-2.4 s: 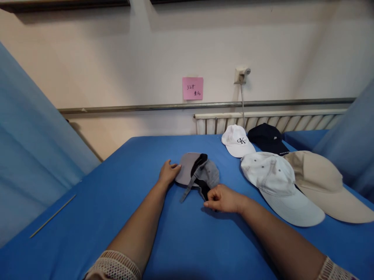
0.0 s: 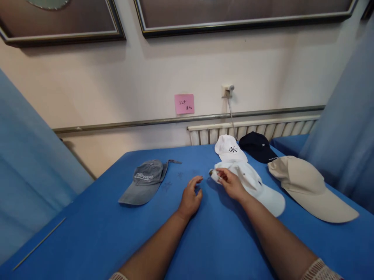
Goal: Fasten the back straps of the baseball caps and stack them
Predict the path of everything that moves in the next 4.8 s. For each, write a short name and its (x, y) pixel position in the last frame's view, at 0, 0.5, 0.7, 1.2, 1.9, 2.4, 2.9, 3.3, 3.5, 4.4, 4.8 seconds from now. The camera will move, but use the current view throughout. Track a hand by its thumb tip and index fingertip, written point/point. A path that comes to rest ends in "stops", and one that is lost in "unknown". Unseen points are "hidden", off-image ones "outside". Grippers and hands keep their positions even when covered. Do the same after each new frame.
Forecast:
pale blue Polo cap: (248, 184) (231, 183) (230, 183) (230, 184) (229, 184) (231, 185) (234, 188) (234, 187) (233, 187) (222, 190) (225, 190)
left hand: (200, 191)/(204, 178) (203, 193)/(201, 188) (202, 192)/(200, 186) (199, 190)/(199, 192) (201, 191)/(201, 188) (206, 197)/(204, 193) (209, 200)/(208, 189) (201, 196)/(206, 192) (203, 196)/(206, 193) (180, 181)/(178, 173) (206, 199)/(202, 195)
right hand: (220, 180)/(216, 171) (209, 190)/(208, 188) (209, 194)/(206, 185) (210, 196)/(202, 187) (207, 193)/(204, 185) (208, 191)/(206, 192) (203, 199)/(200, 190) (204, 197)/(203, 195) (204, 196)/(203, 193) (219, 178)/(218, 172) (234, 169)/(238, 174)

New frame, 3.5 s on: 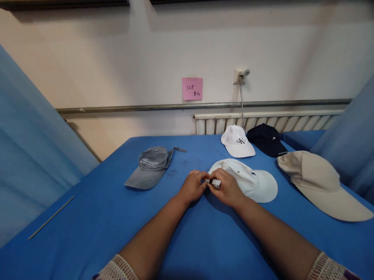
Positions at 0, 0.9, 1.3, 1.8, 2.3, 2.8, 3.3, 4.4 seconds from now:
pale blue Polo cap: (242, 178) (229, 180) (230, 180) (205, 189) (214, 174) (179, 140) (149, 166) (149, 166)
white CK cap: (237, 141) (237, 141) (237, 141) (237, 141) (237, 141) (237, 141) (237, 141) (214, 153)
left hand: (209, 184)/(212, 182) (185, 168)/(183, 160) (212, 187)/(208, 184) (187, 165)/(194, 162) (196, 170)/(204, 169) (162, 155)/(163, 149) unknown
right hand: (211, 184)/(209, 182) (228, 168)/(227, 161) (241, 159)/(244, 166) (213, 181)/(209, 176) (226, 164)/(223, 160) (230, 166)/(230, 161) (234, 166)/(238, 163) (244, 162)/(246, 159)

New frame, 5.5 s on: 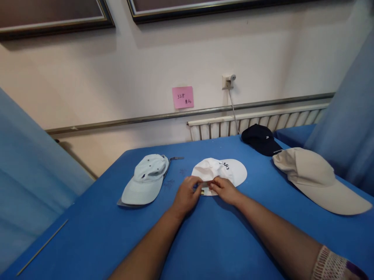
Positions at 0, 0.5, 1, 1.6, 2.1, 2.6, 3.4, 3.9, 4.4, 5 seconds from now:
white CK cap: (217, 172) (218, 172) (218, 173) (215, 175) (210, 175) (212, 155) (172, 166) (147, 172) (145, 175) (145, 175)
beige baseball cap: (316, 177) (316, 177) (316, 177) (316, 177) (316, 177) (316, 177) (316, 177) (316, 177) (313, 169) (315, 170)
left hand: (202, 188)/(204, 184) (206, 189)/(204, 190) (200, 192)/(202, 189) (191, 187)/(194, 183) (191, 182)/(192, 172) (200, 180)/(199, 177) unknown
right hand: (210, 186)/(208, 187) (209, 188)/(207, 186) (208, 197)/(204, 189) (219, 178)/(216, 174) (235, 165)/(234, 171) (217, 175)/(219, 170) (206, 189)/(207, 189) (224, 188)/(224, 185) (297, 186)/(327, 172) (328, 186)/(318, 166)

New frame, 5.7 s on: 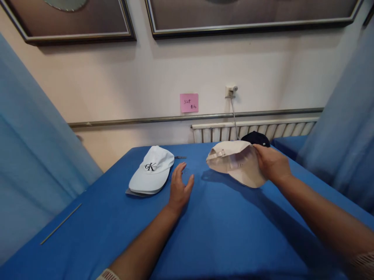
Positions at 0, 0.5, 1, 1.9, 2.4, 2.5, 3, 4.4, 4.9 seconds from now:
beige baseball cap: (238, 162) (220, 169) (222, 168) (222, 170) (221, 169) (222, 169) (222, 169) (200, 177) (198, 171)
left hand: (192, 176)/(186, 164) (205, 176)/(206, 173) (208, 179)/(209, 176) (209, 182)/(207, 181) (212, 180)/(209, 181) (208, 175)/(206, 176) (210, 179)/(210, 180) (178, 169)/(182, 166) (181, 168)/(185, 164)
right hand: (258, 153)/(254, 146) (219, 166)/(220, 163) (210, 169)/(210, 176) (210, 171)/(210, 181) (214, 168)/(213, 174) (213, 168)/(213, 174) (220, 164)/(217, 168) (215, 171)/(211, 170) (222, 166)/(215, 168)

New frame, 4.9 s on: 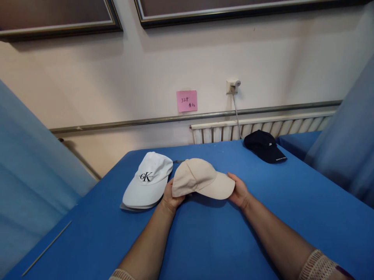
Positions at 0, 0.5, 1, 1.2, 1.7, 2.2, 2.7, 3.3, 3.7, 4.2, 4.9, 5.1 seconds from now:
beige baseball cap: (200, 179) (220, 166) (193, 155) (159, 151) (149, 177) stops
dark navy baseball cap: (264, 145) (264, 145) (264, 145) (264, 145) (264, 145) (264, 145) (254, 145) (220, 175) (225, 175) stops
left hand: (181, 177)/(186, 172) (206, 184)/(208, 182) (179, 173)/(175, 168) (140, 175)/(138, 169) unknown
right hand: (226, 173)/(219, 176) (219, 179)/(217, 177) (206, 197)/(206, 187) (205, 200)/(204, 192) (210, 192)/(209, 186) (268, 163)/(276, 158) (268, 159)/(270, 156) (248, 175)/(247, 170) (210, 195)/(208, 186) (215, 192)/(215, 189) (216, 183)/(212, 184) (218, 180)/(214, 182)

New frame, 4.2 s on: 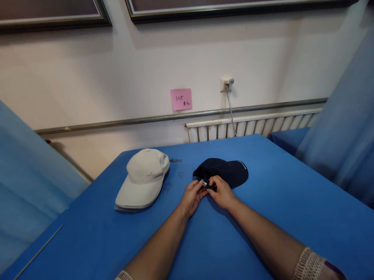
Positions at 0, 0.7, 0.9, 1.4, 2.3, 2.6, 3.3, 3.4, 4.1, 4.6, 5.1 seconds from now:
dark navy baseball cap: (221, 171) (221, 171) (221, 171) (220, 171) (220, 173) (220, 174) (221, 174) (220, 174) (220, 173) (199, 180) (195, 178)
left hand: (204, 181)/(203, 184) (203, 182)/(201, 182) (200, 186)/(198, 180) (206, 197)/(211, 190) (195, 192)/(201, 189) (201, 195)/(207, 193) (199, 190)/(206, 186) (193, 184)/(196, 182) (201, 182)/(205, 186) (179, 176)/(188, 175) (170, 177)/(179, 172)
right hand: (210, 190)/(210, 187) (211, 180)/(207, 182) (213, 178)/(209, 180) (213, 178)/(209, 180) (208, 189)/(207, 185) (208, 198)/(201, 184) (206, 193)/(202, 188) (207, 192)/(204, 188) (203, 200)/(199, 187) (227, 170)/(225, 173) (222, 177)/(218, 174)

